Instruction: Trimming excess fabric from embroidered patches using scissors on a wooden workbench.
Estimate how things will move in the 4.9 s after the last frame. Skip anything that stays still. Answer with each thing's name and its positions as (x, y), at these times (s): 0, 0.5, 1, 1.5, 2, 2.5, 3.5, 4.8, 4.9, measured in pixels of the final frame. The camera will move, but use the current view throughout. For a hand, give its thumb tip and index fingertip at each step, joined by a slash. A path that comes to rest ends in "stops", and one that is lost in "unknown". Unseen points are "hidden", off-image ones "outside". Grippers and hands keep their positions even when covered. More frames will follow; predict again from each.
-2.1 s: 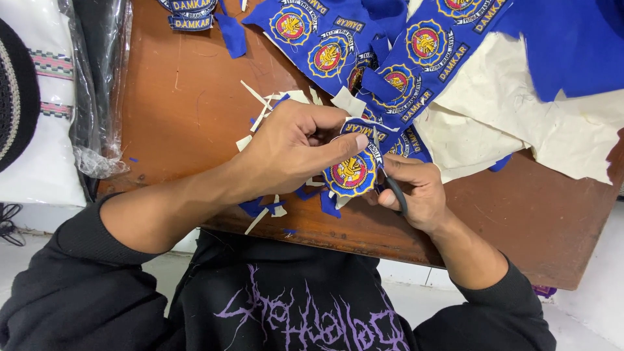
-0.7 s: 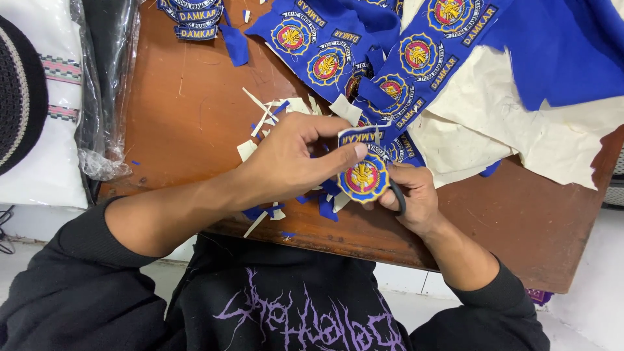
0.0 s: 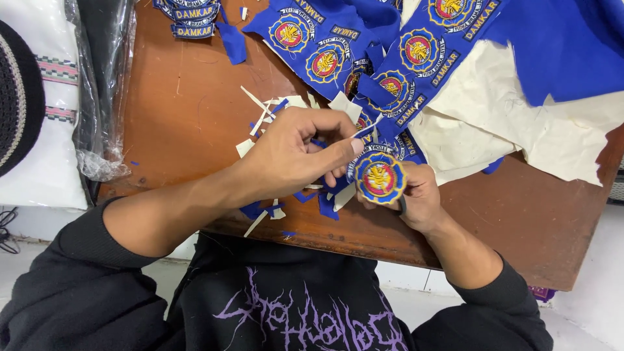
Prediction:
blue embroidered DAMKAR patch: (374, 170) (377, 168) (380, 168) (386, 162) (383, 150) (378, 114) (376, 135) (375, 141) (374, 140)
black-handled scissors: (398, 196) (397, 197) (395, 198) (381, 176) (380, 175) (427, 139) (377, 151) (375, 162) (375, 162)
left hand: (363, 143)/(348, 160) (364, 140)/(354, 155) (363, 140)/(358, 152) (368, 145)/(347, 169) (362, 121)/(352, 126) (355, 109)/(340, 83) (359, 116)/(353, 96) (365, 130)/(356, 114) (366, 128)/(356, 116)
right hand: (365, 198)/(363, 193) (367, 194)/(361, 188) (364, 195)/(364, 190) (373, 191)/(366, 190) (370, 192)/(368, 195) (405, 149)/(430, 129) (375, 163)/(387, 144) (363, 179)/(383, 154) (363, 177)/(382, 153)

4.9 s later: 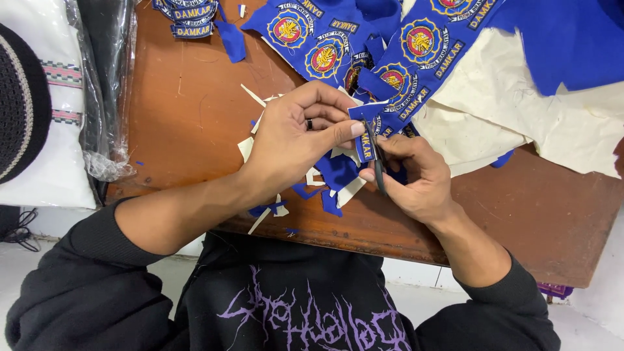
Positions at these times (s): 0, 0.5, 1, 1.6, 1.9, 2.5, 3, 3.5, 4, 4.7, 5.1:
left hand: (362, 125)/(353, 113) (364, 124)/(356, 135) (366, 133)/(355, 143) (365, 135)/(359, 143) stops
right hand: (364, 175)/(382, 150) (380, 177)/(383, 158) (375, 182)/(382, 164) (385, 186)/(387, 166) (383, 185)/(386, 168) (382, 184)/(385, 168) (383, 184)/(384, 165) (382, 184)/(385, 164) (379, 182)/(382, 165) (381, 181)/(368, 152) (378, 182)/(364, 153)

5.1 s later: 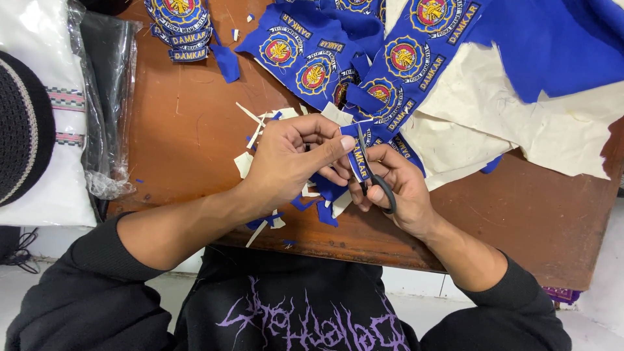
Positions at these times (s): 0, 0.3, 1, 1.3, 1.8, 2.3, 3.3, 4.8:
blue embroidered DAMKAR patch: (359, 154) (359, 155) (359, 155) (358, 155) (357, 155) (353, 156) (357, 158) (376, 184)
black-handled scissors: (369, 171) (369, 172) (368, 171) (368, 172) (367, 170) (364, 175) (367, 176) (430, 134)
left hand: (352, 141)/(348, 150) (353, 143)/(347, 152) (352, 142)/(348, 151) (352, 142)/(348, 151) (351, 142)/(347, 152) (345, 134)/(341, 138) (349, 141)/(347, 146) (357, 165)/(358, 161)
right hand: (369, 190)/(355, 163) (370, 192)/(354, 165) (367, 192)/(356, 166) (367, 192)/(358, 167) (364, 194)/(363, 167) (359, 195)/(358, 167) (364, 196)/(359, 166) (402, 146)/(429, 119)

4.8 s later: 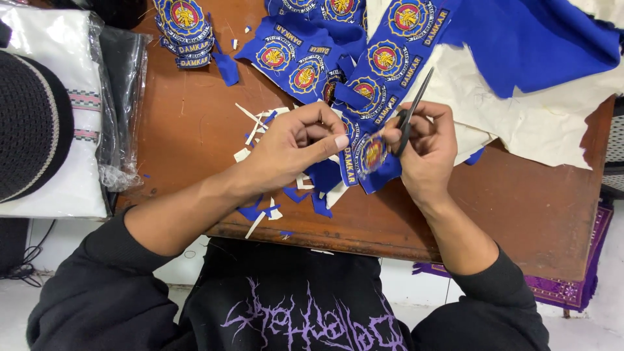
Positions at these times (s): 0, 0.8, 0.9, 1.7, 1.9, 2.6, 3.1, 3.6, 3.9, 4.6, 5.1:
blue embroidered DAMKAR patch: (361, 156) (343, 177) (343, 172) (338, 167) (338, 167) (338, 164) (324, 143) (330, 151) (334, 157) stops
black-handled scissors: (409, 117) (370, 138) (376, 131) (382, 126) (382, 125) (383, 125) (363, 147) (358, 173) (359, 175) (359, 170) (360, 169)
left hand: (343, 138)/(344, 136) (353, 154)/(347, 141) (350, 132)/(350, 139) (353, 154)/(352, 146) (345, 146)/(351, 145) (341, 144)/(347, 145) (323, 113)/(328, 113) (332, 121)/(339, 122) (329, 130)/(336, 132) stops
right hand: (385, 128)/(408, 104) (352, 160)/(363, 129) (357, 151)/(369, 123) (360, 141)/(377, 117) (360, 140)/(376, 115) (363, 137)/(378, 114) (355, 164)/(358, 133) (342, 183)/(349, 145) (343, 185)/(344, 151) (348, 185)/(344, 166) (351, 185)/(348, 167)

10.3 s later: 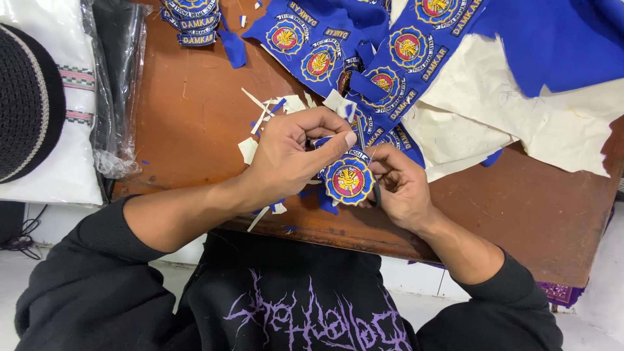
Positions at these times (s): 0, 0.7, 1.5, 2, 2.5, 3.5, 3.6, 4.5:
blue embroidered DAMKAR patch: (346, 171) (345, 177) (349, 131) (345, 126) (338, 108) (332, 104) stops
black-handled scissors: (371, 166) (397, 133) (397, 131) (394, 130) (392, 122) (380, 149) (380, 143) (387, 128)
left hand: (347, 133)/(352, 137) (363, 155)/(368, 138) (364, 143)/(360, 129) (371, 140)/(363, 136) (358, 119)/(353, 107) (358, 112)/(351, 95) stops
right hand: (360, 188)/(357, 158) (375, 149)/(387, 120) (371, 148)/(387, 121) (369, 146)/(384, 120) (382, 140)/(391, 114) (364, 177)/(379, 117) (366, 171)/(381, 119) (377, 148)/(397, 121)

